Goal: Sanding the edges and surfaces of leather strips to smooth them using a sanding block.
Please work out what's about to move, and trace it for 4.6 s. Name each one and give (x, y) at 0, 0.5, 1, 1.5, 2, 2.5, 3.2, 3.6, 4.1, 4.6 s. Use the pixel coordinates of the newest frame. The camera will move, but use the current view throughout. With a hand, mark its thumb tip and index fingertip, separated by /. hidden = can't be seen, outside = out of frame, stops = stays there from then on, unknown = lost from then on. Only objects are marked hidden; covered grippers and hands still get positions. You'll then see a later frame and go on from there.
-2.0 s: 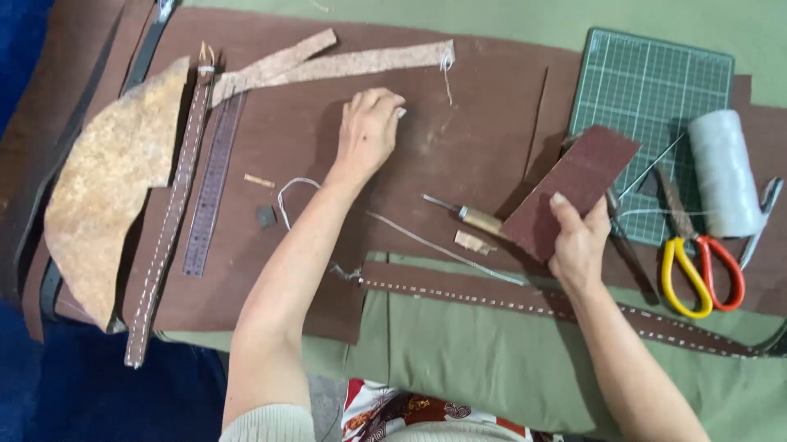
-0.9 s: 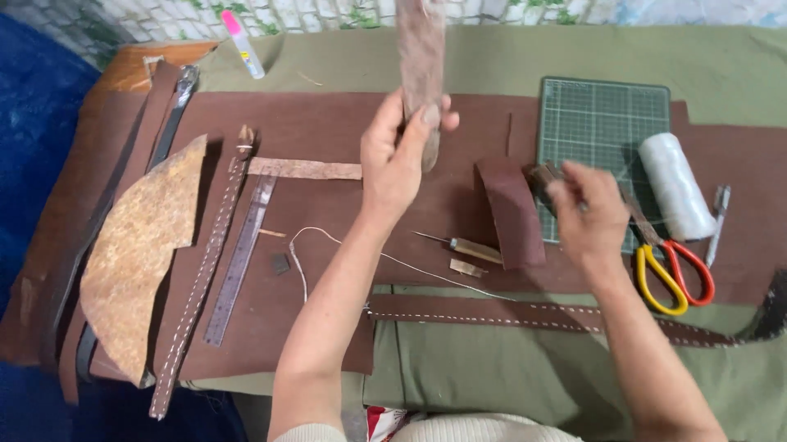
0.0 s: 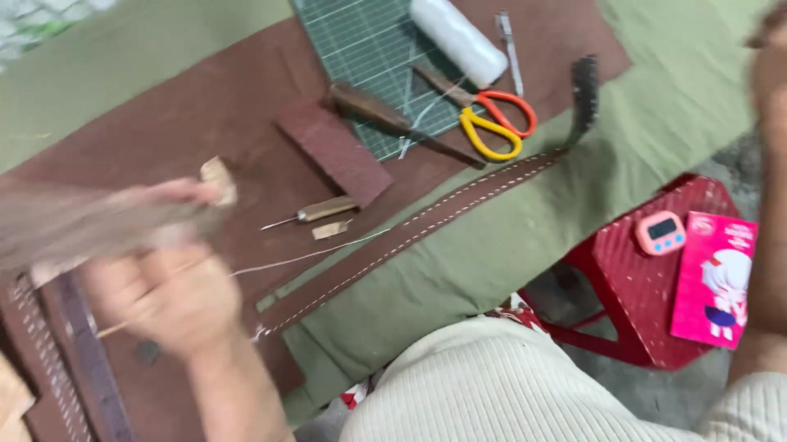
long pale leather strip: (105, 223) (136, 224) (152, 224) (195, 213) (206, 197) (210, 193) (214, 199) (187, 183) outside (206, 197)
sandpaper sheet: (334, 150) (334, 150) (317, 138) (345, 118) (264, 158) (295, 144) (344, 131) (329, 48) (246, 7) (287, 154)
right hand: outside/(712, 29) (578, 83)/(571, 73) (341, 190)/(337, 153) (374, 152)/(347, 97) (289, 176)/(271, 153) (317, 160)/(302, 113) (345, 114)/(345, 98) outside outside (308, 147)/(269, 109)

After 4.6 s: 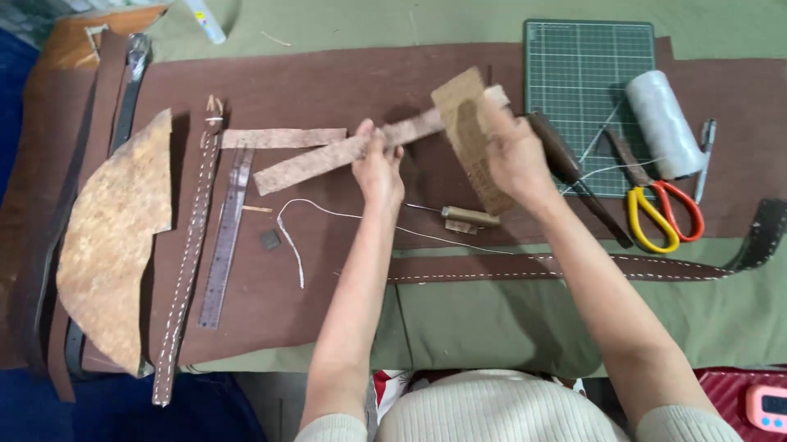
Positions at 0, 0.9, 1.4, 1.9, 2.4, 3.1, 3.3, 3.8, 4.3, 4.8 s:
long pale leather strip: (379, 140) (405, 143) (404, 141) (405, 142) (406, 143) (412, 145) (409, 143) (414, 138) (420, 138) (415, 145)
sandpaper sheet: (473, 138) (475, 115) (423, 154) (449, 128) (499, 113) (456, 130) (458, 116) (427, 150) (433, 149) (445, 138)
left hand: (379, 129)/(366, 120) (382, 149)/(373, 136) stops
right hand: (491, 141)/(483, 95) (454, 144)/(471, 109) (416, 168)/(423, 135) (437, 152)/(453, 125) (467, 126)/(491, 113) (435, 154)/(459, 134) (442, 141)/(463, 112) (422, 165)/(439, 127) (423, 177)/(436, 146) (438, 166)/(452, 139)

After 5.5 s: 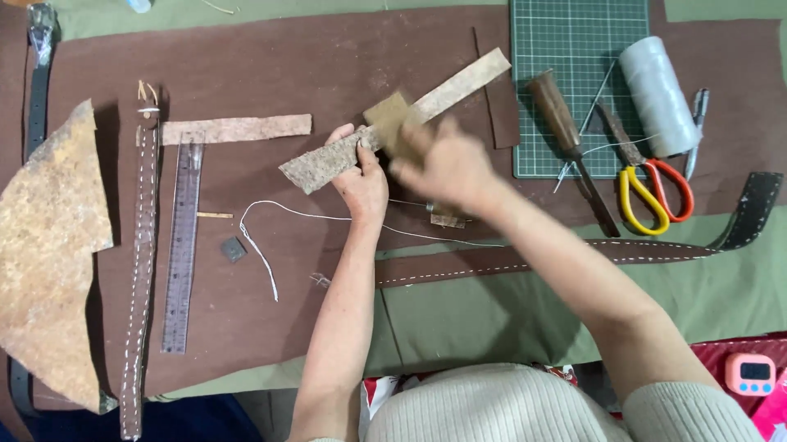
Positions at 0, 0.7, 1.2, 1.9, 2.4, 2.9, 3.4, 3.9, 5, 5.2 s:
long pale leather strip: (396, 125) (397, 127) (396, 126) (404, 125) (401, 121) (401, 119) (404, 117) (404, 118) (304, 144) (270, 154)
sandpaper sheet: (402, 135) (481, 82) (452, 85) (432, 103) (486, 71) (486, 65) (457, 91) (431, 95) (535, 179) (533, 182)
left hand: (358, 145)/(350, 127) (359, 142)/(352, 128) (360, 143)/(348, 127) (365, 140)/(357, 129) (365, 146)/(358, 132) (363, 148)/(357, 130) (367, 146)/(359, 132) (364, 143)/(354, 128) (205, 165)/(213, 154) (180, 178)/(184, 162)
right hand: (402, 147)/(423, 110) (451, 97)/(476, 68) (434, 122)/(461, 91) (418, 140)/(438, 109) (447, 97)/(494, 86) (454, 88)/(480, 73) (437, 123)/(451, 92) (429, 136)/(443, 109) (509, 212)/(549, 166) (508, 214)/(546, 168)

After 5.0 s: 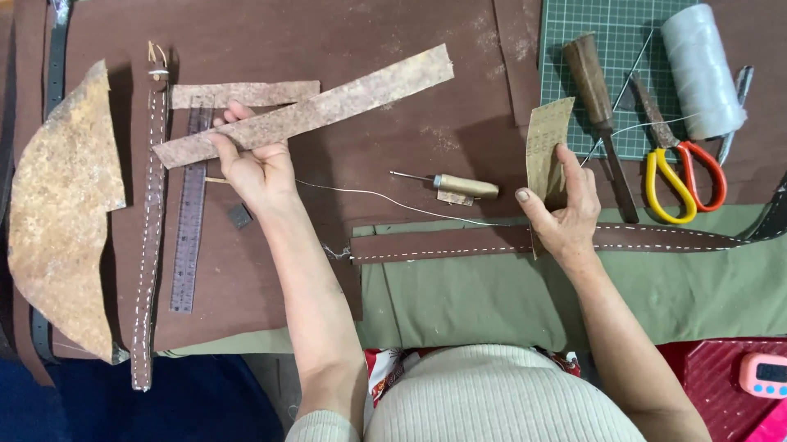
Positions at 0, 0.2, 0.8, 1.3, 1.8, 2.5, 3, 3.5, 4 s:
long pale leather strip: (307, 113) (273, 121) (180, 114) (411, 41) (367, 137) (361, 133) (368, 133) (378, 127) (416, 125)
sandpaper sheet: (546, 160) (543, 163) (541, 166) (544, 164) (483, 137) (403, 112) (492, 60) (499, 135) (566, 220)
wooden-handled awl: (459, 185) (459, 185) (459, 185) (459, 185) (459, 185) (503, 101) (540, 30) (529, 18) (540, 7)
left hand: (211, 132)/(219, 121) (186, 142)/(189, 127) (127, 47)/(123, 39) (479, 8)/outside (380, 146)/(367, 124) (371, 156)/(362, 137) (376, 155)/(362, 138) (378, 136)/(370, 123) (521, 31)/(513, 20)
right hand: (516, 194)/(562, 147) (514, 195)/(559, 148) (519, 197)/(560, 151) (521, 196)/(560, 151) (465, 176)/(490, 129) (404, 151)/(412, 119) (459, 81)/(483, 53) (489, 164)/(500, 117) (559, 260)/(565, 203)

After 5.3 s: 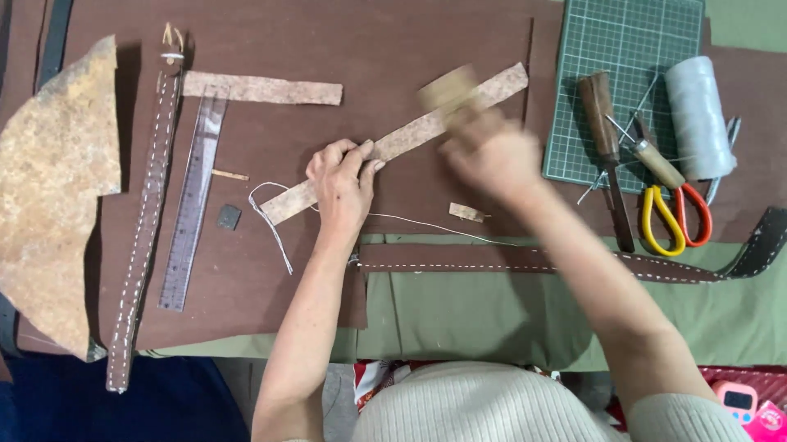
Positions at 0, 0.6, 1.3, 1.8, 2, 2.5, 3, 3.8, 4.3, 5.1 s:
sandpaper sheet: (460, 113) (510, 83) (496, 88) (467, 101) (505, 89) (452, 97) (383, 165) (383, 163) (508, 78) (464, 84)
left hand: (379, 163)/(372, 147) (351, 168)/(350, 129) (346, 164)/(339, 124) (342, 163)/(330, 122) (340, 166)/(331, 124) (339, 160)/(320, 121) (338, 161)/(323, 121) (332, 165)/(323, 122) (345, 160)/(334, 120) (360, 166)/(366, 155)
right hand: (445, 152)/(446, 125) (481, 114)/(490, 93) (481, 104)/(494, 84) (449, 139)/(458, 116) (483, 104)/(498, 85) (439, 136)/(444, 115) (378, 202)/(380, 168) (378, 197)/(385, 163) (486, 87)/(497, 71) (439, 107)/(455, 80)

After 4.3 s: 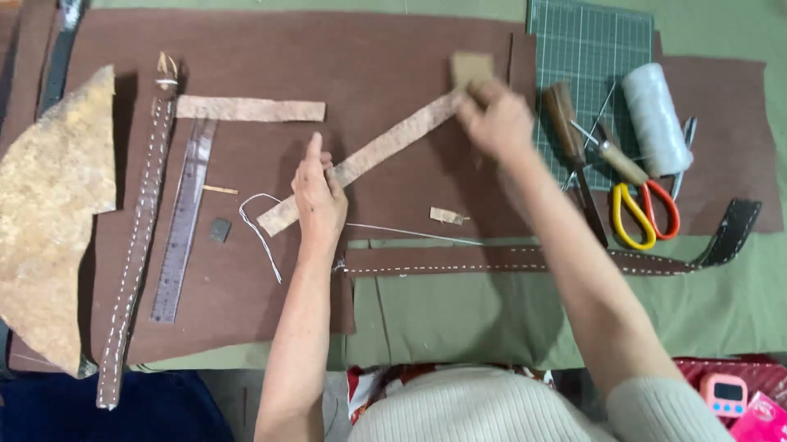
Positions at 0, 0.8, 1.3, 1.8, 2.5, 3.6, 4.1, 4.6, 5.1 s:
sandpaper sheet: (477, 91) (437, 97) (454, 68) (442, 67) (450, 70) (366, 154) (454, 75) (460, 67) (343, 167)
left hand: (330, 171)/(318, 134) (344, 176)/(349, 165) (344, 177)/(350, 166) (343, 176)/(349, 165) (345, 178)/(350, 167) (348, 176)/(347, 166) (337, 175)/(335, 159) (318, 167)/(291, 139) (294, 170)/(254, 141)
right hand: (458, 99)/(468, 85) (415, 119)/(429, 94) (441, 85)/(454, 60) (424, 103)/(435, 76) (423, 109)/(437, 83) (368, 182)/(371, 146) (430, 94)/(446, 71) (444, 89)/(451, 66) (357, 200)/(352, 172)

